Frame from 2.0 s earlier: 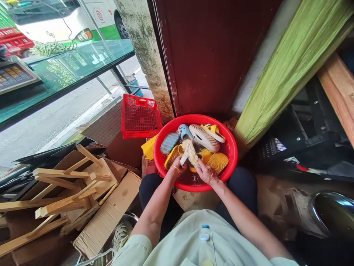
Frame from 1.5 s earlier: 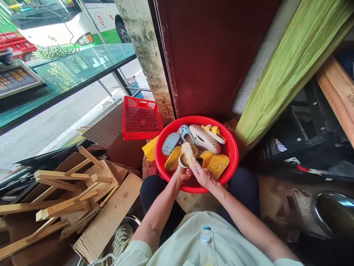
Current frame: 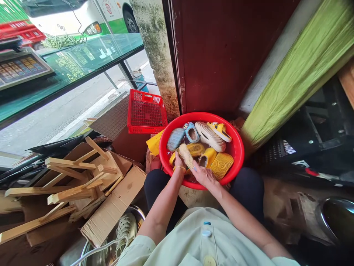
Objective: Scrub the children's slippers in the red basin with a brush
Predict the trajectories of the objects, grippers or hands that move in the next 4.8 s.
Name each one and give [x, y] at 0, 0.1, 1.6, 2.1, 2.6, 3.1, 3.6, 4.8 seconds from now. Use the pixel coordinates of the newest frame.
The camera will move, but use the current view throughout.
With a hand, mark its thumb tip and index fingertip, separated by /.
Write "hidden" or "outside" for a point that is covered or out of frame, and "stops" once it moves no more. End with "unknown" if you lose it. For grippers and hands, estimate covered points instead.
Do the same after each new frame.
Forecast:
scrub brush with blue handle: [186, 157] [194, 154] [206, 152] [203, 153] [220, 150] [223, 150] [223, 145] [216, 128]
yellow and blue cartoon slipper: [188, 151] [188, 151] [190, 152] [189, 152] [195, 147] [199, 144] [207, 154] [203, 155]
right hand: [193, 170]/[194, 162] [198, 166]/[199, 160] [207, 161]/[208, 158] [205, 164]/[207, 160] [221, 156]/[219, 161] [223, 154]/[220, 159] [227, 149]/[219, 153] [213, 142]/[217, 139]

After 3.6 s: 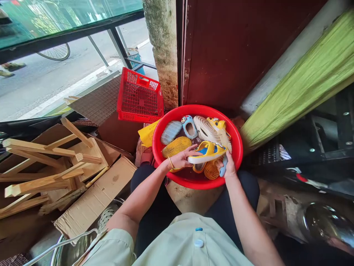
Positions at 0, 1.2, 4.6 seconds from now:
scrub brush with blue handle: [224, 145] [220, 125] [211, 133]
yellow and blue cartoon slipper: [207, 153] [202, 153] [185, 129]
left hand: [194, 167]/[197, 154] [199, 157]/[197, 155] [181, 139]/[180, 131]
right hand: [228, 150]/[218, 153] [215, 140]/[219, 137] [211, 145]/[218, 134]

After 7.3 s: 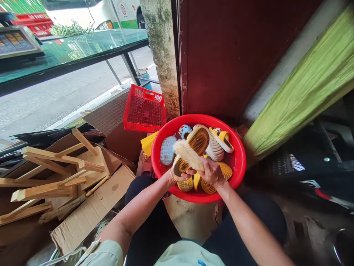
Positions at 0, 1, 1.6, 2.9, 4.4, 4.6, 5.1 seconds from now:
scrub brush with blue handle: [189, 156] [216, 140] [220, 142] [206, 154] [215, 145] stops
yellow and blue cartoon slipper: [194, 146] hidden [200, 159] [182, 142] stops
yellow child's clog: hidden hidden hidden [192, 155] [197, 149] stops
right hand: [202, 161]/[203, 155] [215, 155]/[216, 151] [220, 152]/[220, 152] [210, 163]/[211, 153] [217, 156]/[221, 148] stops

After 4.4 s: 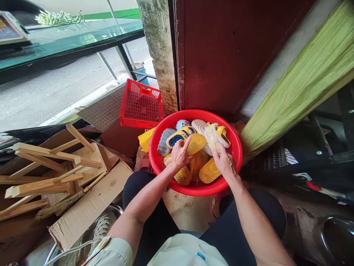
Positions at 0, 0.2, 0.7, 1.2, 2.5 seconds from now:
left hand: [192, 156]/[190, 138] [193, 156]/[192, 140] [194, 155]/[193, 141] [187, 139]/[192, 142] [183, 141]/[195, 145]

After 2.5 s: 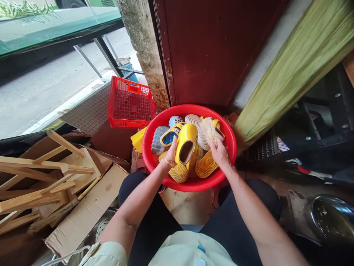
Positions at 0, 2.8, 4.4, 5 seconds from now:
scrub brush with blue handle: [209, 133] [183, 157] [192, 150] [184, 158]
yellow child's clog: [186, 144] [164, 131] hidden [174, 134]
left hand: [176, 137]/[189, 140] [154, 131]/[168, 127] unknown
right hand: [209, 143]/[211, 137] [194, 169]/[192, 158] [196, 157]/[194, 152] [190, 165]/[190, 162]

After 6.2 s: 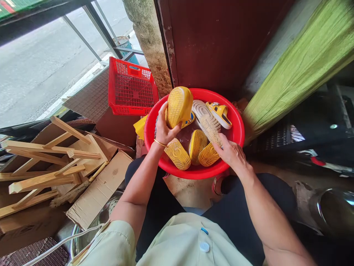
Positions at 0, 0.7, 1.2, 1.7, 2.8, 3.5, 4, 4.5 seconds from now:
scrub brush with blue handle: [211, 131] [213, 129] [210, 129] [214, 129] [193, 126] [206, 129] [190, 144] [199, 138]
yellow child's clog: [179, 107] [161, 123] stops
yellow child's clog: [197, 146] [197, 146] [196, 144] [200, 133] hidden [182, 126] [167, 122] [187, 131]
left hand: [182, 121]/[170, 105] [192, 144]/[186, 141] [203, 145]/[189, 133] [197, 141]/[193, 128] unknown
right hand: [214, 144]/[217, 137] [216, 141]/[218, 135] [213, 141]/[216, 135] [211, 136]/[214, 132] [200, 140]/[202, 137] [206, 140]/[210, 130] [199, 155]/[194, 145] [197, 139]/[195, 135]

